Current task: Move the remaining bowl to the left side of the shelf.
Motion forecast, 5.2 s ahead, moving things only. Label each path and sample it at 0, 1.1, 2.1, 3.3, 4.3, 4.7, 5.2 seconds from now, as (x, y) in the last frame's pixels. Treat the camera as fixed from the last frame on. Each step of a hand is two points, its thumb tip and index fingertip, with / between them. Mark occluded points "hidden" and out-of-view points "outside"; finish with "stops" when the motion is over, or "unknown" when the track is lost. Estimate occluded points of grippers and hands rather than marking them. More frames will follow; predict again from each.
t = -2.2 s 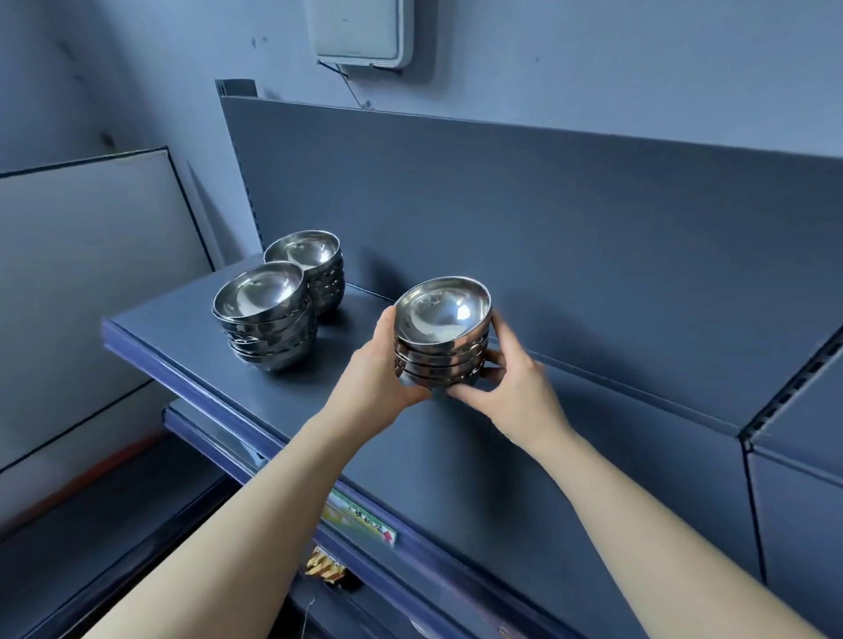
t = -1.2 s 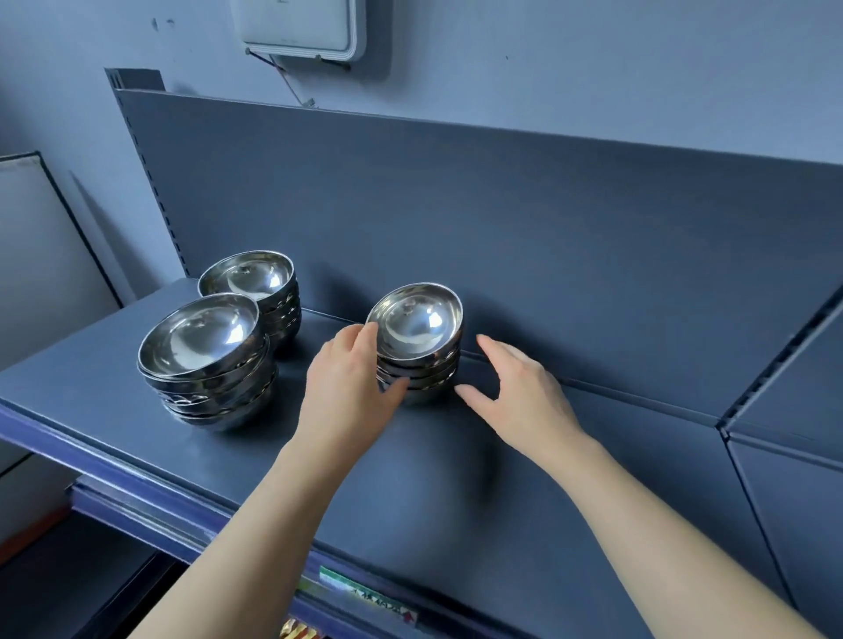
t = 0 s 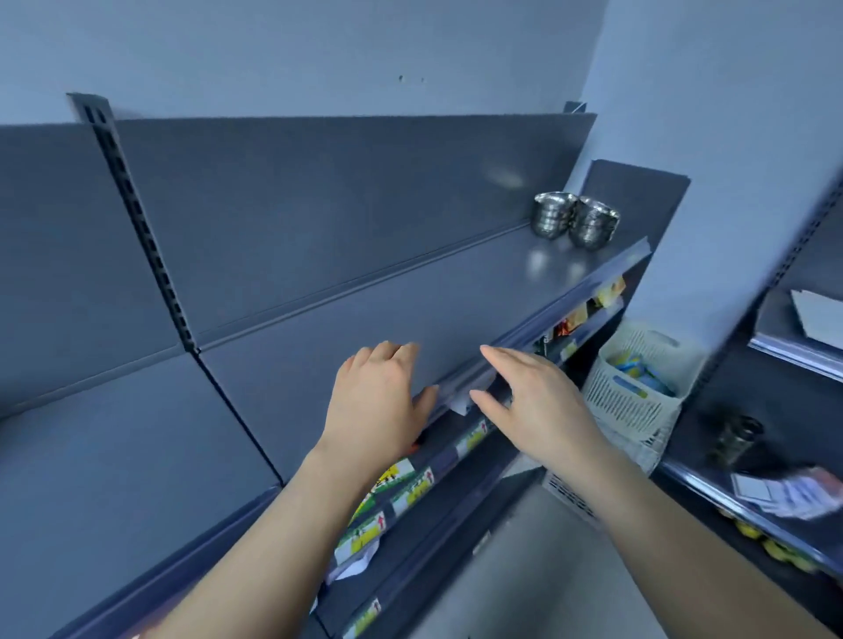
stack of steel bowls: (594, 224) (594, 224) (593, 215) (485, 223) (18, 438) outside outside
left hand: (436, 378)/(417, 341) (576, 236)/(566, 220) (586, 243)/(572, 200) (492, 257)/(461, 199) (94, 501)/outside outside outside
right hand: (473, 389)/(483, 342) (599, 249)/(610, 227) (592, 240)/(608, 208) (491, 264)/(500, 213) (81, 520)/(75, 370) outside outside

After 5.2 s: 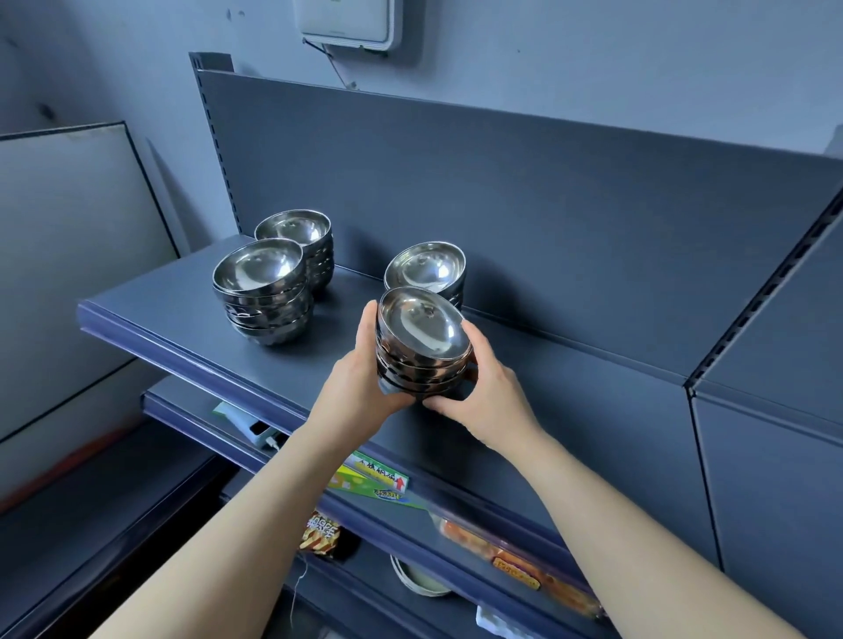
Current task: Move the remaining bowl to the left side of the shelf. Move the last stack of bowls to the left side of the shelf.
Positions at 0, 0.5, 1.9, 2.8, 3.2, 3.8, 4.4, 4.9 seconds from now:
left hand: (420, 393)/(379, 299) (415, 373)/(381, 298) outside outside outside outside outside outside
right hand: (422, 404)/(458, 319) (440, 395)/(473, 317) unknown

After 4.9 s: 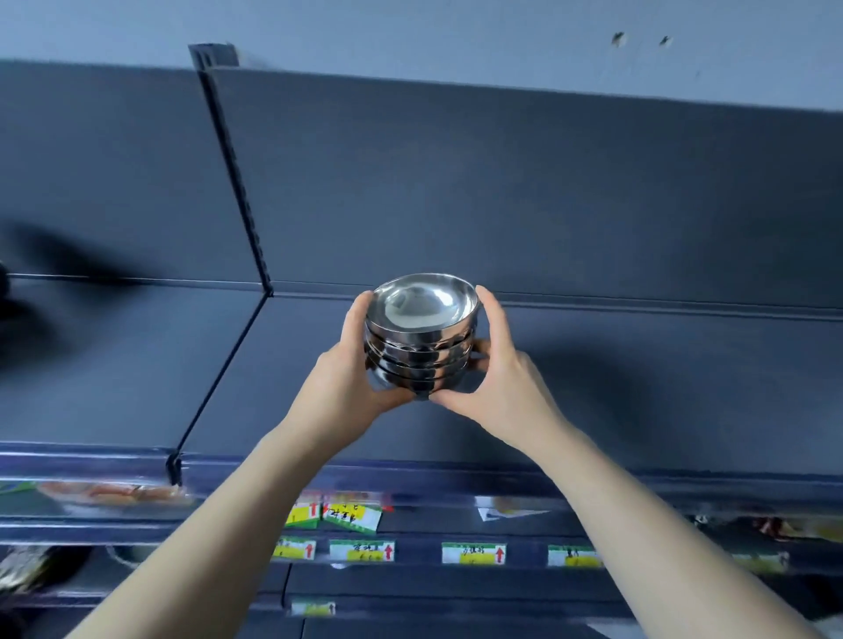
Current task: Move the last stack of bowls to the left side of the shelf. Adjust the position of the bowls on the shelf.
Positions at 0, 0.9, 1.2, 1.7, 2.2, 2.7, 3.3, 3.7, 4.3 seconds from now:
stack of steel bowls: (420, 331) (52, 289) (62, 284) (61, 273) (2, 277) stops
left hand: (422, 391)/(378, 290) (43, 340)/outside (57, 329)/(8, 256) (54, 314)/outside outside outside outside outside outside
right hand: (424, 395)/(477, 286) (64, 349)/(106, 245) (80, 334)/(101, 241) (84, 311)/(98, 227) outside outside outside outside outside

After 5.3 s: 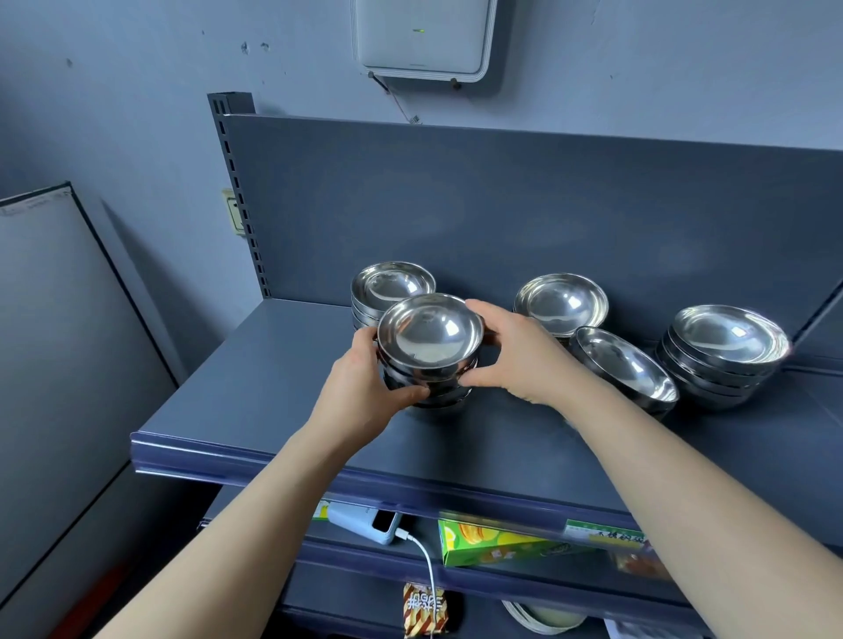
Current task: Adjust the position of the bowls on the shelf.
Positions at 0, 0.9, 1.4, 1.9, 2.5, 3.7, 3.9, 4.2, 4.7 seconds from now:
stack of steel bowls: (429, 349) (426, 360) (423, 357) (423, 359) (411, 363) (386, 367) stops
left hand: (427, 388)/(393, 330) (420, 391)/(405, 342) (415, 393)/(403, 343) (418, 387)/(402, 329) (403, 409)/(385, 332) (374, 315)/(363, 295) (369, 311)/(356, 290) (376, 317)/(363, 297) (376, 316)/(365, 285)
right hand: (461, 384)/(448, 313) (441, 394)/(456, 332) (447, 391)/(447, 336) (446, 389)/(452, 338) (436, 407)/(437, 344) (418, 312)/(426, 299) (413, 308)/(424, 296) (416, 310)/(421, 295) (410, 318)/(418, 289)

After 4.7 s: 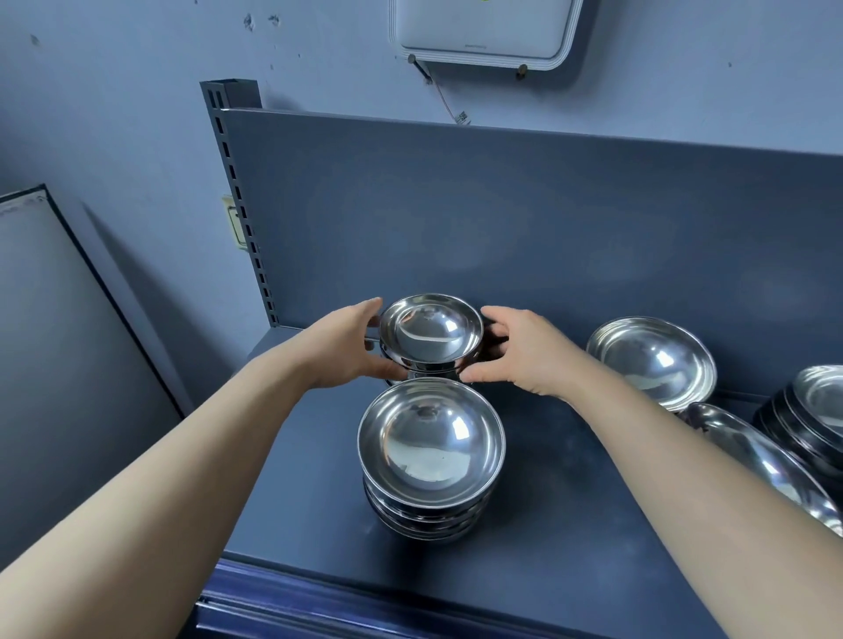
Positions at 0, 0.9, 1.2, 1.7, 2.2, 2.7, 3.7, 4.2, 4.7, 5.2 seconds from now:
stack of steel bowls: (652, 368) (652, 368) (652, 368) (652, 368) (652, 368) (652, 368) (642, 369) (633, 361) (623, 371) (621, 372)
stack of steel bowls: (431, 456) (431, 456) (418, 448) (392, 444) (393, 441) (390, 445) (382, 442) stops
left hand: (412, 373)/(396, 329) (403, 461)/(375, 371) (403, 522)/(393, 432) (374, 503)/(368, 438) (352, 526)/(355, 442) (353, 506)/(342, 428) (650, 409)/(629, 360) (630, 390)/(596, 300) (621, 406)/(585, 331) (622, 411)/(580, 366)
right hand: (456, 379)/(463, 336) (508, 474)/(492, 389) (450, 526)/(452, 453) (416, 501)/(435, 377) (428, 526)/(426, 437) (432, 501)/(440, 446) (705, 360)/(734, 379) (700, 355)/(725, 370) (688, 376)/(696, 370) (681, 373)/(668, 383)

